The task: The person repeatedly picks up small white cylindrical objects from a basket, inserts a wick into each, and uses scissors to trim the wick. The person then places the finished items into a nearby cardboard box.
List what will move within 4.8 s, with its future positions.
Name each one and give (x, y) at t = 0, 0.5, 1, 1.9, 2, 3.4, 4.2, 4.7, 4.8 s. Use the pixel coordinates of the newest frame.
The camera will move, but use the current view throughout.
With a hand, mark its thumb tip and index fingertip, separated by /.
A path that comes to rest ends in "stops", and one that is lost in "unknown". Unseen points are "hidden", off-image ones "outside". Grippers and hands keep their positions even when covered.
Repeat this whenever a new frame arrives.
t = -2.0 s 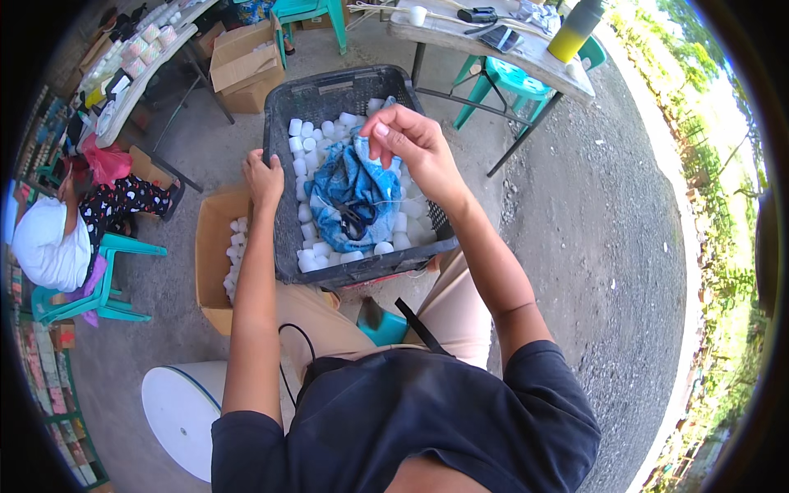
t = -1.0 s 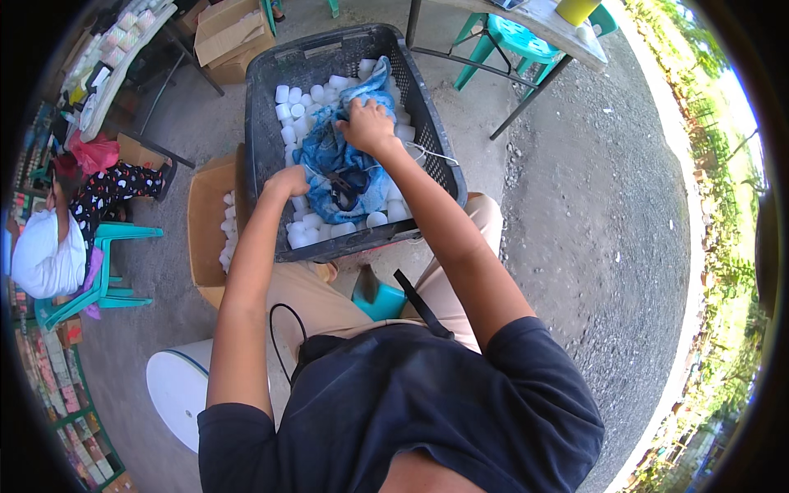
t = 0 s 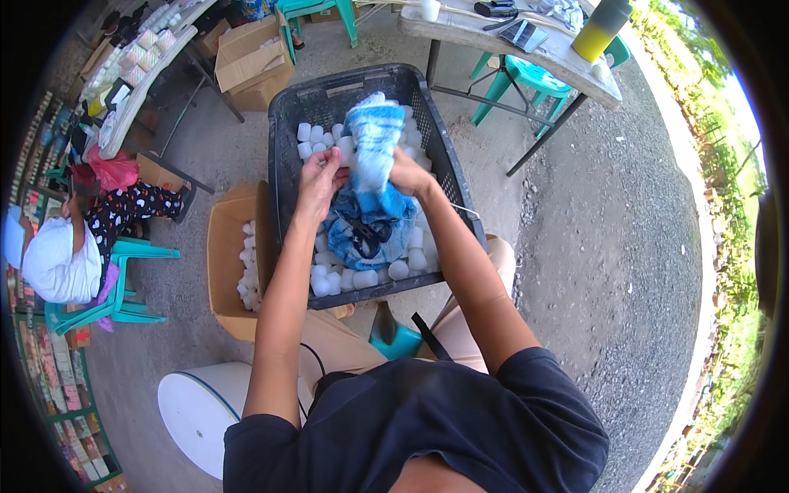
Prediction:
blue patterned towel: (372, 182) (378, 188) (378, 184) (392, 185) (390, 179) (380, 188) (369, 206) stops
blue-handled scissors: (364, 234) (364, 234) (364, 234) (364, 234) (364, 234) (364, 234) (395, 204) (379, 209) (375, 222)
small white candle: (344, 150) (357, 158) (354, 144) (364, 157) (350, 150) (335, 140) (305, 133) (320, 155) (315, 167)
left hand: (337, 148)/(342, 152) (360, 156)/(360, 147) (342, 145)/(353, 139) (343, 144)/(370, 158) (327, 139)/(358, 150) (347, 147)/(332, 126) (307, 143)/(297, 120) (319, 172)/(321, 127) (325, 187)/(313, 138)
right hand: (362, 163)/(356, 146) (383, 134)/(375, 130) (369, 151)/(363, 142) (402, 117)/(382, 117) (399, 128)/(378, 128) (383, 135)/(385, 127) (393, 217)/(392, 184) (366, 249)/(396, 195) (366, 259)/(392, 205)

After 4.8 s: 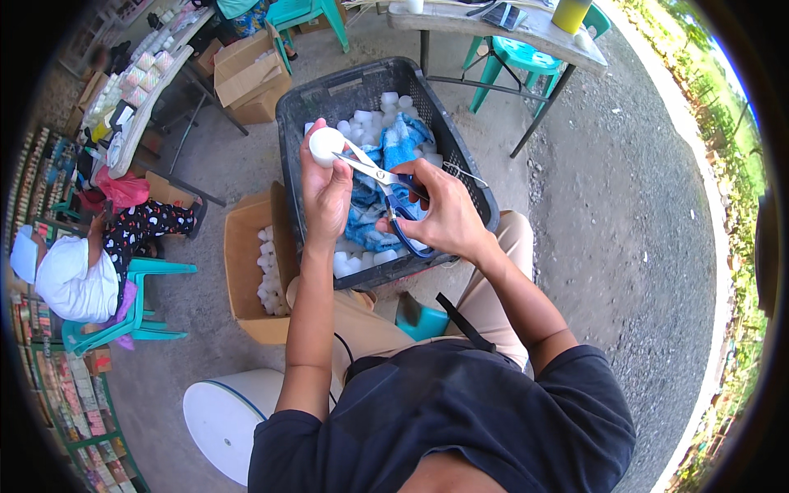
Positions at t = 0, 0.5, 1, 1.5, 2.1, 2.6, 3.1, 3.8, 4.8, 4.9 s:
blue-handled scissors: (388, 185) (397, 201) (396, 205) (387, 194) (381, 246) stops
small white candle: (327, 145) (327, 167) (327, 182) (289, 189) (318, 192) (324, 191) (337, 199) (337, 198) (310, 218) (306, 221)
thin wire with white wick string: (469, 175) (469, 175) (469, 175) (469, 175) (445, 174) (452, 182) (457, 188) (454, 193) (466, 182) (466, 182)
left hand: (338, 160)/(322, 122) (348, 183)/(337, 149) (348, 191)/(345, 165) (269, 169)/(299, 181) (295, 177)/(313, 173) (286, 179)/(320, 169) (304, 188)/(342, 181) (306, 188)/(343, 181) (304, 220)/(299, 192) (300, 223)/(295, 195)
right hand: (384, 225)/(402, 174) (399, 240)/(411, 188) (404, 240)/(411, 191) (395, 217)/(401, 188) (361, 194)/(355, 193) (370, 187)/(368, 179) (375, 198)/(379, 189) (372, 204)/(376, 194) (385, 234)/(382, 227) (388, 240)/(385, 232)

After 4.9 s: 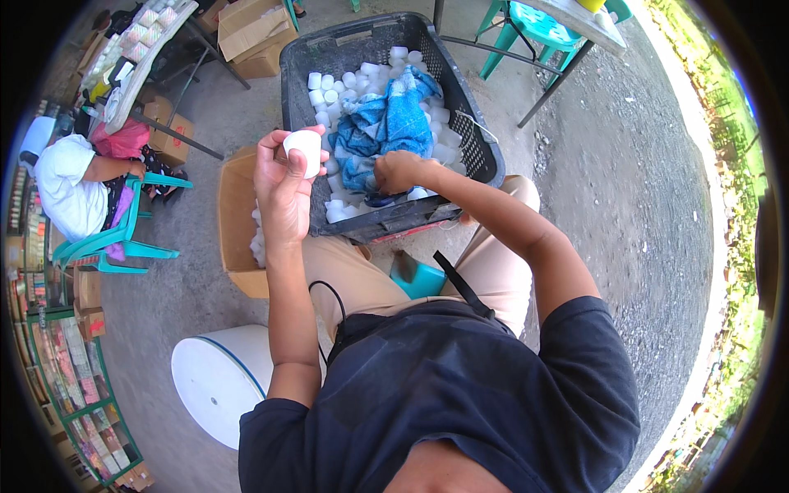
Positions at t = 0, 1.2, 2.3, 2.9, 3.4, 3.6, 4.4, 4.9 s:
blue-handled scissors: (377, 194) (364, 176) (367, 184) (385, 180) (393, 178) stops
small white candle: (303, 153) (288, 132) (289, 140) (299, 142) (360, 186) (361, 181) (350, 145) (348, 147)
left hand: (296, 152)/(294, 127) (255, 124)/(283, 119) (263, 132)/(278, 128) (269, 136)/(300, 126) (377, 165)/(381, 171) (380, 170)/(381, 180) (313, 139)/(339, 116) (316, 144)/(332, 118)
right hand: (388, 189)/(385, 181) (420, 186)/(353, 192) (406, 199)/(359, 198) (391, 149)/(397, 134) (384, 125)/(377, 126) (379, 131)/(374, 129) (384, 156)/(389, 148) (381, 165)/(391, 151)

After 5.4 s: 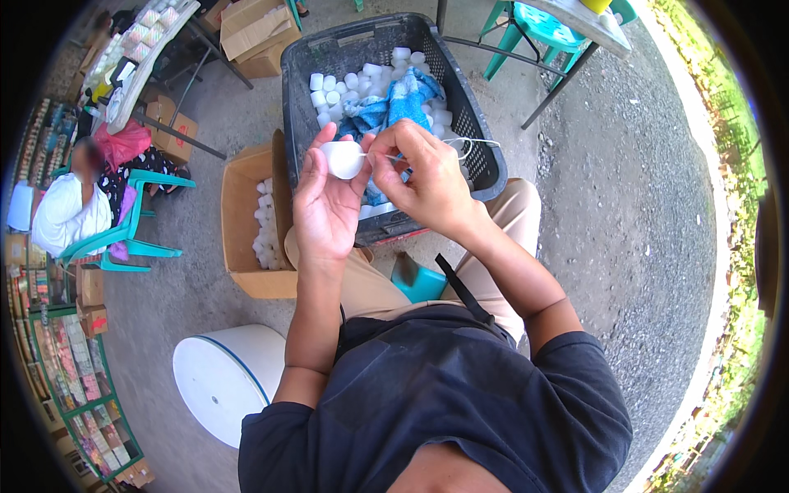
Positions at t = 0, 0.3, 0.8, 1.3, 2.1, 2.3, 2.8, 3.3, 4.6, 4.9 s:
small white candle: (341, 160) (343, 164) (388, 98) outside stops
thin wire with white wick string: (464, 143) (463, 147) (479, 126) (471, 37) (481, 40) stops
black walkie-talkie: outside outside outside outside outside outside (456, 0) (433, 3) (495, 113) (463, 13)
left hand: (305, 152)/(330, 127) (303, 151)/(339, 131) (337, 122)/(369, 126) (335, 106)/(333, 106) (337, 106)/(336, 106) (331, 105)/(331, 105) (329, 99)/(328, 100) (335, 100)/(333, 99) (355, 123)/(350, 119) (355, 124)/(349, 120)
right hand: (376, 163)/(382, 151) (383, 167)/(385, 150) (375, 120)/(386, 100) outside outside outside (522, 15)/outside (521, 31)/outside (451, 64)/(344, 85) (519, 4)/outside

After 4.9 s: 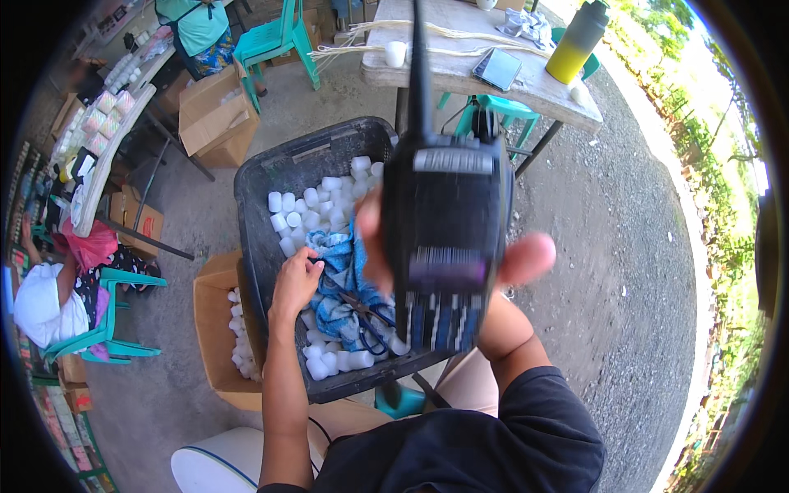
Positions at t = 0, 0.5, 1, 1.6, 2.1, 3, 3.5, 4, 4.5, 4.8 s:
blue patterned towel: (345, 281) (345, 281) (345, 281) (355, 275) (349, 279) (355, 282) (355, 268) (355, 295) (355, 267) (354, 287)
black walkie-talkie: (444, 240) (452, 47) (445, 50) stops
left hand: (321, 264)/(314, 258) (313, 259)/(305, 256) (314, 291)/(304, 273) (312, 296)/(309, 288) (301, 213)/(321, 225) (297, 219)/(324, 233) (308, 222)/(325, 227) (308, 221)/(318, 219) (332, 223)/(337, 219) (314, 222)/(331, 223)
right hand: (517, 214)/(372, 177) (463, 39)/(481, 43) (346, 224)/(348, 203) (377, 214)/(388, 213) (358, 204)/(343, 209) (341, 217)/(339, 220) (374, 194)/(345, 207) (334, 224)/(321, 212) (370, 191)/(374, 193) (337, 227)/(342, 229)

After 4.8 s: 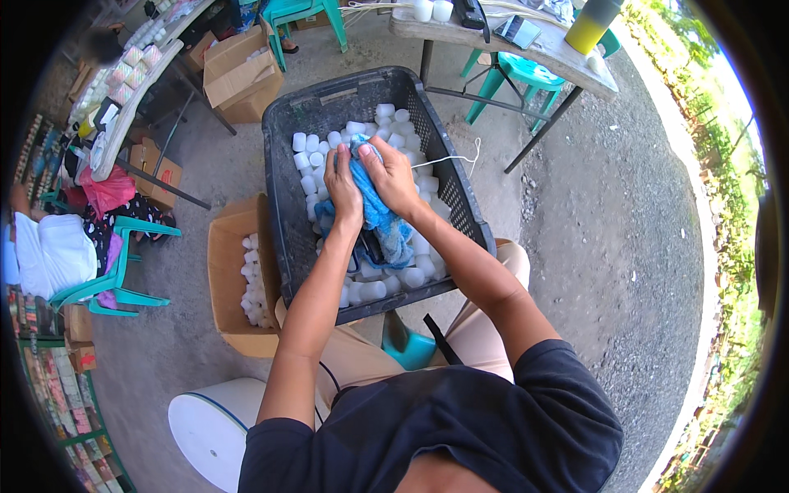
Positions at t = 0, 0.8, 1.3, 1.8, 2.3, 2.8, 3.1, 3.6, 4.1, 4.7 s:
blue patterned towel: (374, 207) (377, 215) (388, 255) stops
small white candle: hidden (337, 181) (319, 232) (307, 263) (296, 258) (320, 256) (319, 256) (340, 276) (332, 271) (334, 274)
thin wire with white wick string: (454, 158) (454, 158) (470, 234) (482, 274) (465, 261) (470, 258) (472, 254) (464, 249) stops
left hand: (339, 147)/(355, 152) (363, 179)/(358, 166) (348, 211)/(346, 215) (264, 241)/(310, 217) (256, 248)/(296, 235) (277, 248)/(325, 233) (278, 252)/(330, 229) (317, 253)/(337, 242) (297, 257)/(318, 246) (304, 264)/(321, 244)
right hand: (361, 149)/(365, 154) (412, 121)/(393, 112) (352, 231)/(346, 189) (336, 270)/(337, 259) (353, 283)/(359, 272) (360, 293)/(367, 283) (357, 286)/(364, 276) (361, 275)/(366, 268) (362, 293)/(371, 287) (363, 292)/(372, 286)

